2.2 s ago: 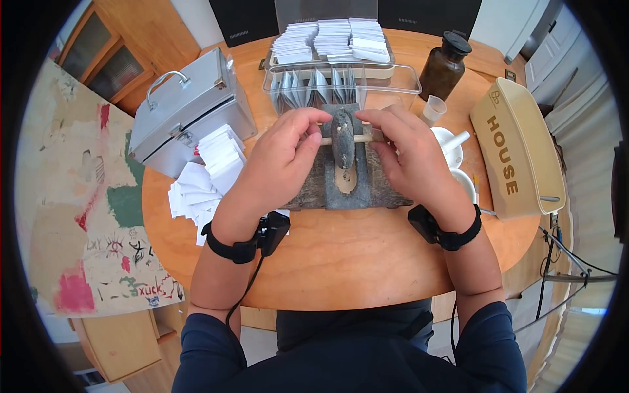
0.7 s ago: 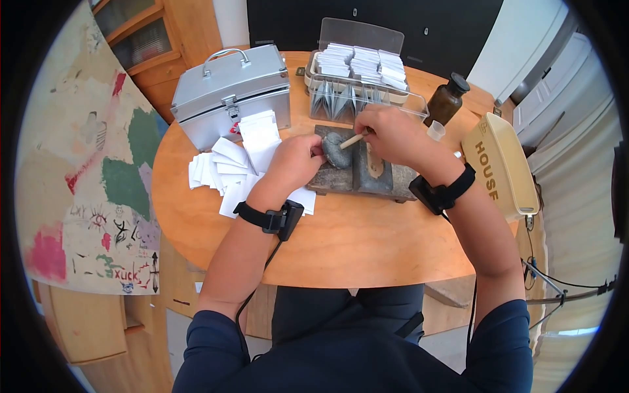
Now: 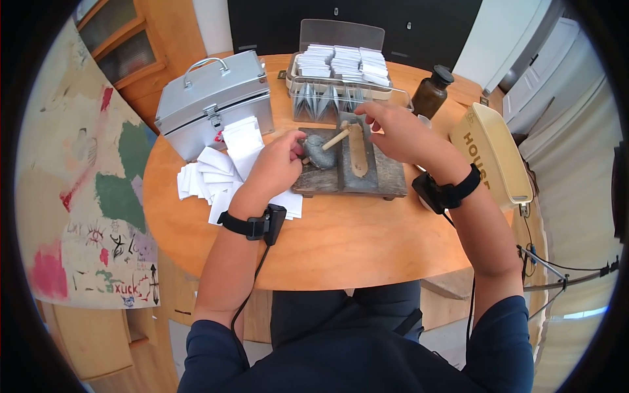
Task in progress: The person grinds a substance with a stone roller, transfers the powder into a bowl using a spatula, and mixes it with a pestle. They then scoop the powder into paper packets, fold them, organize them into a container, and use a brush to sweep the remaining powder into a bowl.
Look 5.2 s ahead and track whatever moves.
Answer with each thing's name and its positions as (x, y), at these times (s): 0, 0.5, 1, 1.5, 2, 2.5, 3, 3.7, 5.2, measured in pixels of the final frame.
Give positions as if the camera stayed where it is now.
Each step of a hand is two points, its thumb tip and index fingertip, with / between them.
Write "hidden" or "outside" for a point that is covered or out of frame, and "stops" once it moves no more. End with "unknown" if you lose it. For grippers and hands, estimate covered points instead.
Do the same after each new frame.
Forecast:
thin metal spatula: hidden (443, 200) (443, 200) (442, 199) (426, 181) (405, 159) (377, 133) (369, 142) (377, 166)
left hand: (296, 160)/(303, 137) (292, 158)/(306, 133) (293, 159)/(297, 131) (267, 134)/(271, 123) (269, 140)/(274, 132) unknown
right hand: (375, 132)/(361, 114) (462, 181)/(462, 176) (477, 217)/(478, 215) (464, 201)/(462, 199) (464, 169)/(461, 164) (401, 139)/(390, 133) (399, 144)/(388, 135) (385, 153)/(381, 144) (399, 156)/(394, 154)

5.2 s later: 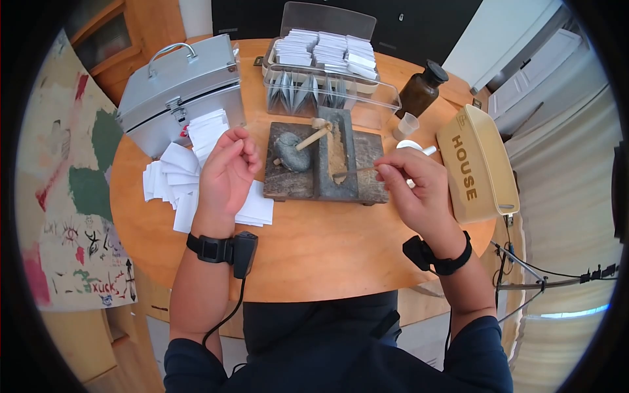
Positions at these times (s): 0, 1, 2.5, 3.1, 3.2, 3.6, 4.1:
thin metal spatula: (358, 171) (356, 165) (350, 144) (349, 140) (349, 133) (362, 164) hidden
right hand: (385, 165)/(380, 163) (376, 162)/(375, 159) (367, 153)/(362, 145) (366, 152)/(363, 146) (365, 150)/(361, 144) (378, 169)/(376, 162) (420, 185)/(420, 178)

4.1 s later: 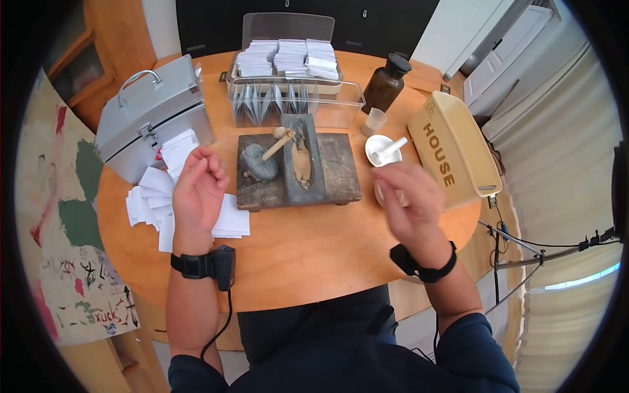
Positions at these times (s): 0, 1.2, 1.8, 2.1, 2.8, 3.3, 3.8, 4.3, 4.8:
small translucent measuring cup: (374, 122) (375, 121) (383, 139) (354, 225) (349, 229) stops
shallow white patterned dish: (383, 151) (383, 151) (383, 151) (383, 151) (380, 152) (380, 148) (367, 139) (374, 164) (289, 272)
left hand: (201, 160)/(207, 151) (203, 163)/(209, 152) (201, 161)/(206, 152) (202, 163)/(208, 152) (202, 163)/(208, 152) (202, 162)/(207, 152) (203, 162)/(209, 152) (197, 157)/(203, 147) (203, 210)/(207, 200)
right hand: (384, 179)/(381, 172) (378, 125)/(395, 113) (379, 149)/(386, 126) (356, 239)/(362, 210) (373, 156)/(387, 134) (376, 168)/(386, 141) (362, 160)/(372, 127) (374, 192)/(374, 141) (301, 297)/(284, 251)

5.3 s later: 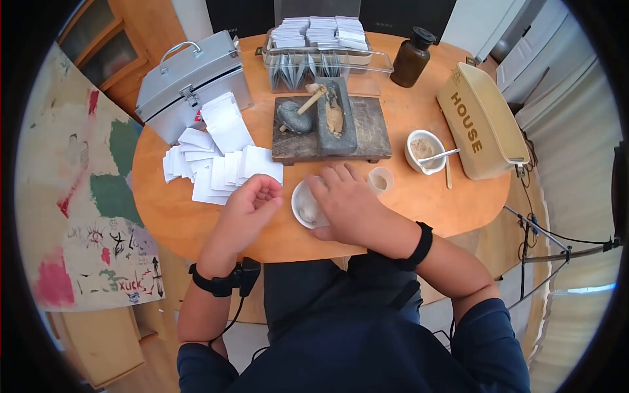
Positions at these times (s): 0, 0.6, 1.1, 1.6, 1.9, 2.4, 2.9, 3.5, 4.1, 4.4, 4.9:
small translucent measuring cup: (379, 181) (378, 182) (375, 181) (334, 195) (332, 195) (351, 186) (371, 181) (373, 180) stops
white ceramic pestle: hidden (342, 183) (314, 181) (297, 189) (299, 189) (303, 191) (308, 190) (328, 198) (330, 191) (332, 197) (338, 194)
left hand: (279, 199)/(280, 191) (338, 197)/(330, 182) (317, 187)/(308, 159) (297, 192)/(284, 174) (296, 193)/(283, 175) (304, 193)/(292, 172) (309, 189)/(299, 169) (320, 203)/(312, 181) (325, 206)/(319, 180) (312, 231)/(320, 177) (310, 227)/(319, 179)
right hand: (320, 224)/(314, 182) (377, 198)/(387, 169) (378, 197)/(379, 172) (350, 206)/(338, 184) (349, 206)/(337, 183) (357, 202)/(356, 177) (369, 196)/(374, 171) (371, 194)/(377, 169) (334, 202)/(329, 179) (331, 202)/(327, 181) (330, 199)/(329, 180)

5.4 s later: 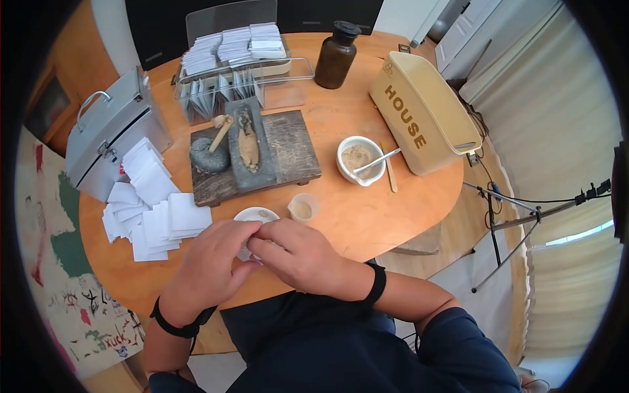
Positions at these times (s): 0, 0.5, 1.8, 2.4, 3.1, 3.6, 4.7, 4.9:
white ceramic pestle: (248, 250) (251, 228) (234, 226) (240, 230) (239, 229) (240, 227) (228, 224) (229, 224)
cream HOUSE box: (423, 112) (423, 112) (411, 107) (431, 88) (416, 90) (423, 90) stops
left hand: (254, 263)/(258, 225) (253, 243)/(259, 208) (237, 238)/(235, 214) (242, 242)/(238, 216) (240, 242)/(235, 216) (240, 244)/(235, 217) (233, 234)/(228, 208) (234, 234)/(227, 207)
right hand: (263, 258)/(255, 245) (291, 224)/(293, 200) (420, 118)/(430, 104) (450, 107)/(456, 98) (427, 96)/(429, 86) (381, 107)/(384, 105) (272, 239)/(271, 232) (288, 223)/(290, 215)

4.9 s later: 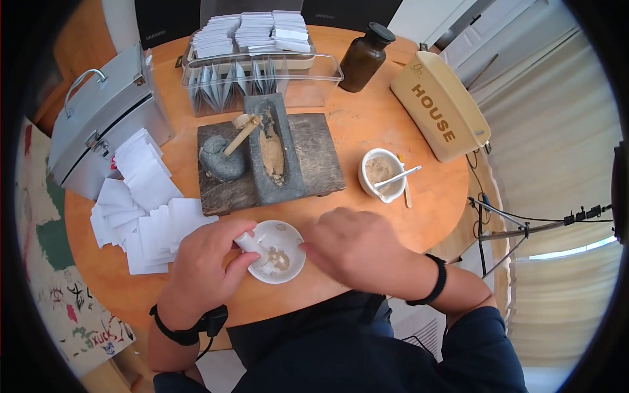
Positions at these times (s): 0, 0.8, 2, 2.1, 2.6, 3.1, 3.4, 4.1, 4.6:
thin metal spatula: (398, 176) (398, 176) (361, 107) (368, 110) (404, 132) (385, 119) (368, 105) (382, 133) (323, 243)
right hand: (318, 246)/(322, 238) (415, 168)/(414, 171) (384, 104)/(380, 105) (389, 107)/(385, 108) (426, 129)/(421, 130) (409, 116)/(403, 117) (391, 100)/(385, 102) (414, 126)/(404, 125) (373, 241)/(362, 234)

